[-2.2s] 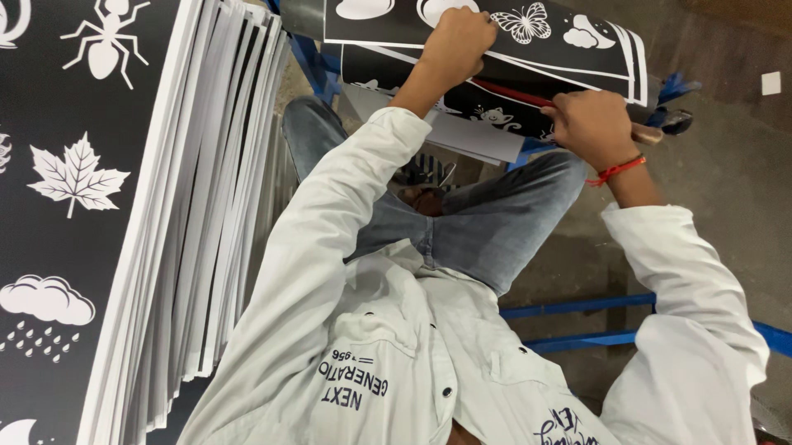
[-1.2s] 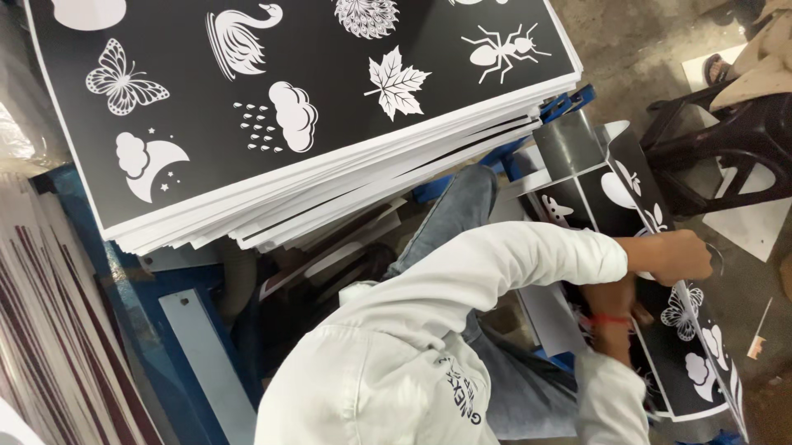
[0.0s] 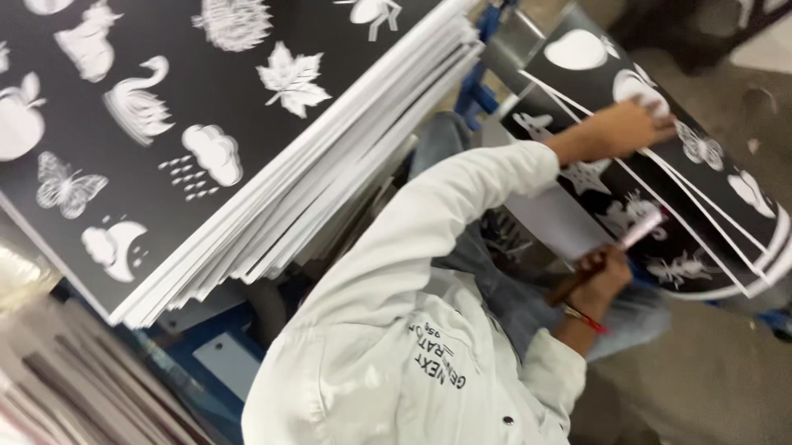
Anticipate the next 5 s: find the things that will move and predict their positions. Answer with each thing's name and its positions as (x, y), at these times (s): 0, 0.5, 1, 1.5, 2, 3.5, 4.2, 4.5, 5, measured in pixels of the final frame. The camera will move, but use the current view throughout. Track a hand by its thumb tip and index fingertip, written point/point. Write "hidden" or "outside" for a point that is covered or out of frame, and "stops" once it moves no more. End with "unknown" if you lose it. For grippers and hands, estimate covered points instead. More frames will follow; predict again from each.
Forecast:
red knife with wooden handle: (615, 251) (645, 245) (665, 301) (562, 189) (612, 267) (681, 286) (622, 230) (610, 235) (634, 241)
bunch of black-and-white printed sheets: (671, 126) (669, 116) (652, 130) (653, 141) (647, 148) (663, 156) (697, 154) (679, 145) (699, 141)
left hand: (633, 144)/(679, 127) (640, 162)/(666, 125) (632, 137)/(648, 117) (618, 163)/(667, 139) (613, 162)/(657, 143) (655, 142)/(676, 126) (672, 170)/(701, 154) (662, 168)/(689, 148) (677, 165)/(706, 145)
right hand: (619, 242)/(605, 249) (651, 240)/(635, 250) (660, 296)/(649, 290) (569, 200)/(559, 196) (615, 252)/(598, 247) (685, 278)/(667, 275) (646, 217)/(629, 220) (634, 212)/(617, 218) (651, 225)/(635, 228)

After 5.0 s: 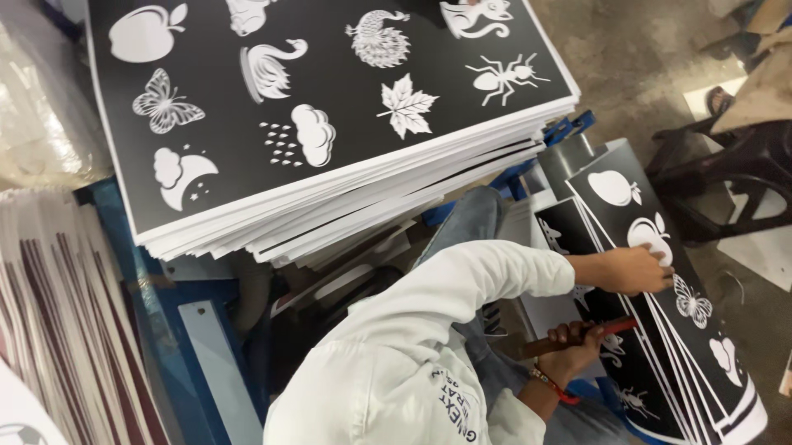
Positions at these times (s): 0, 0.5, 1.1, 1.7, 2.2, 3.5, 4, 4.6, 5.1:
red knife with wooden handle: (584, 336) (584, 346) (619, 403) outside outside (578, 412) (553, 324) (543, 252) (598, 330)
bunch of black-and-white printed sheets: (666, 274) (664, 287) (659, 316) (649, 327) (644, 333) (628, 321) (629, 311) (648, 313) (651, 318)
left hand: (642, 287)/(670, 280) (638, 298)/(673, 292) (641, 318)/(654, 307) (642, 302)/(641, 298) (631, 313)/(636, 309) (593, 313)/(633, 322) (595, 306)/(634, 313) (621, 317)/(646, 315) (616, 316)/(643, 315)
right hand: (603, 328)/(590, 325) (601, 340)/(585, 339) (628, 400)/(611, 399) (602, 434)/(583, 439) outside (581, 411)/(568, 393) (571, 332)/(554, 324) (511, 287)/(520, 278) (583, 333)/(598, 325)

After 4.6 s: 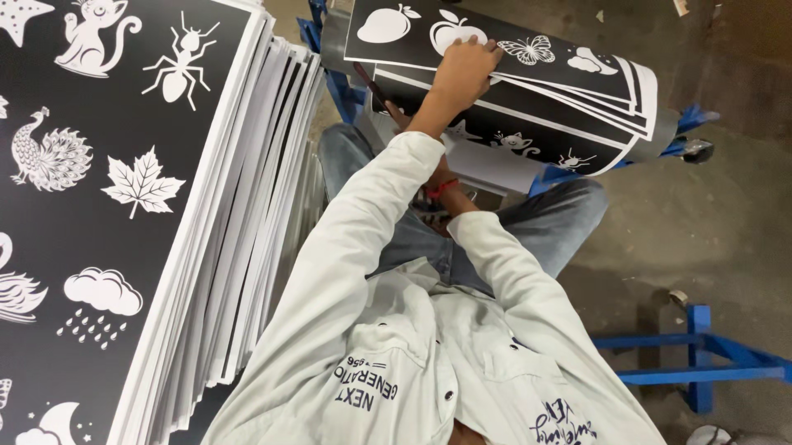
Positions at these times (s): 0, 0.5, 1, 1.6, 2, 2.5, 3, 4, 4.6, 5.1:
red knife with wooden handle: (390, 108) (474, 111) (627, 149) (620, 151) (594, 162) (625, 168) (556, 145) (529, 118) (433, 108) (514, 180)
bunch of black-and-white printed sheets: (493, 49) (500, 51) (475, 53) (477, 50) (475, 52) (472, 51) (478, 58) (485, 54) (485, 53) (481, 60)
left hand: (483, 78)/(493, 53) (480, 82)/(492, 56) (459, 77)/(480, 48) (461, 77)/(481, 45) (461, 73)/(479, 48) (458, 76)/(475, 48) (463, 75)/(477, 53) (469, 78)/(483, 59) (471, 72)/(479, 61) (466, 89)/(481, 58)
right hand: (404, 159)/(402, 145) (469, 127)/(470, 109) (625, 152)/(623, 152) (613, 160)/(611, 154) (602, 176)/(599, 172) (619, 168)/(611, 166) (560, 156)/(552, 144) (520, 132)/(517, 116) (433, 119)/(434, 112) (516, 182)/(508, 191)

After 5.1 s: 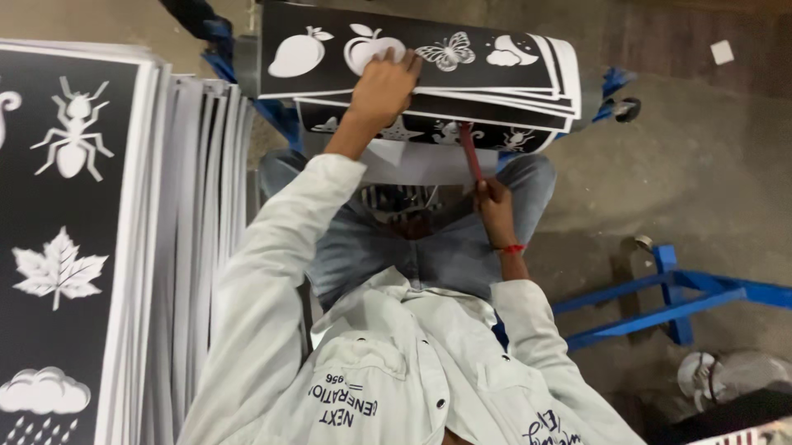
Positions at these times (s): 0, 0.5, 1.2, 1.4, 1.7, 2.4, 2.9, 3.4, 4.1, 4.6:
red knife with wooden handle: (476, 173) (525, 157) (513, 152) (543, 143) (505, 154) (535, 138) (518, 142) (548, 137) (342, 118) (337, 111)
bunch of black-and-white printed sheets: (415, 59) (417, 54) (419, 63) (418, 61) (418, 59) (415, 57) (427, 51) (424, 56) (433, 41) (428, 43)
left hand: (406, 91)/(414, 57) (421, 65)/(420, 38) (413, 86)/(425, 55) (414, 89)/(424, 55) (412, 83)/(423, 50) (409, 86)/(420, 49) (414, 82)/(426, 47) (415, 91)/(429, 49) (431, 64)/(432, 54) (424, 60)/(426, 55)
right hand: (478, 175)/(472, 186) (522, 155)/(514, 162) (511, 142)/(507, 145) (541, 133)/(533, 138) (496, 142)/(495, 142) (535, 127)/(529, 130) (522, 128)/(516, 133) (546, 125)/(544, 120) (369, 154)/(367, 134) (362, 142)/(352, 122)

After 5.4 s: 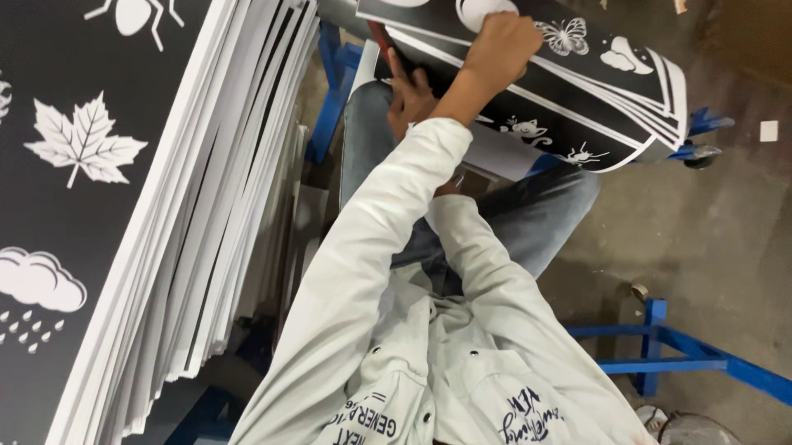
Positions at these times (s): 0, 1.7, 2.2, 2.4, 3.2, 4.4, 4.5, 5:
red knife with wooden handle: (396, 64) (581, 166) (564, 178) (562, 167) (534, 138) (589, 158) (603, 147) (553, 151)
bunch of black-and-white printed sheets: (526, 37) hidden (503, 36) (497, 41) (509, 22) (524, 31) (533, 11) (534, 41)
right hand: (399, 88)/(391, 53) (592, 177)/(594, 185) (560, 189)/(564, 191) (562, 167)/(557, 187) (545, 129)/(534, 133) (608, 146)/(594, 153) (613, 140)/(600, 144) (576, 127)/(563, 132)

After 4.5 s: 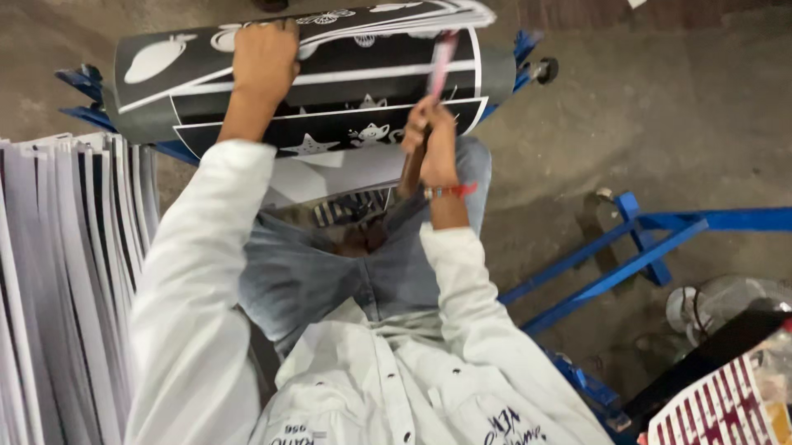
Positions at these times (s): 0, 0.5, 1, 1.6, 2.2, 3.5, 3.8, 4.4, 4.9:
red knife with wooden handle: (429, 111) (394, 138) (480, 118) (417, 127) (461, 130) (402, 139) (438, 149) (305, 196) (387, 128)
bunch of black-and-white printed sheets: (297, 35) (314, 58) (318, 63) (305, 54) (320, 46) (317, 60) (329, 53) (316, 57) (298, 46)
left hand: (291, 65)/(288, 36) (310, 92)/(313, 48) (311, 78)/(310, 48) (306, 91)/(301, 54) (323, 77)/(322, 65) (322, 91)/(321, 82) (326, 76)/(326, 66) (326, 82)/(325, 72) (302, 66)/(303, 51)
right hand: (432, 101)/(425, 111) (399, 107)/(391, 117) (471, 101)/(463, 108) (424, 105)/(419, 117) (463, 118)/(454, 126) (401, 125)/(396, 138) (432, 138)/(426, 146) (298, 147)/(289, 156) (392, 122)/(388, 133)

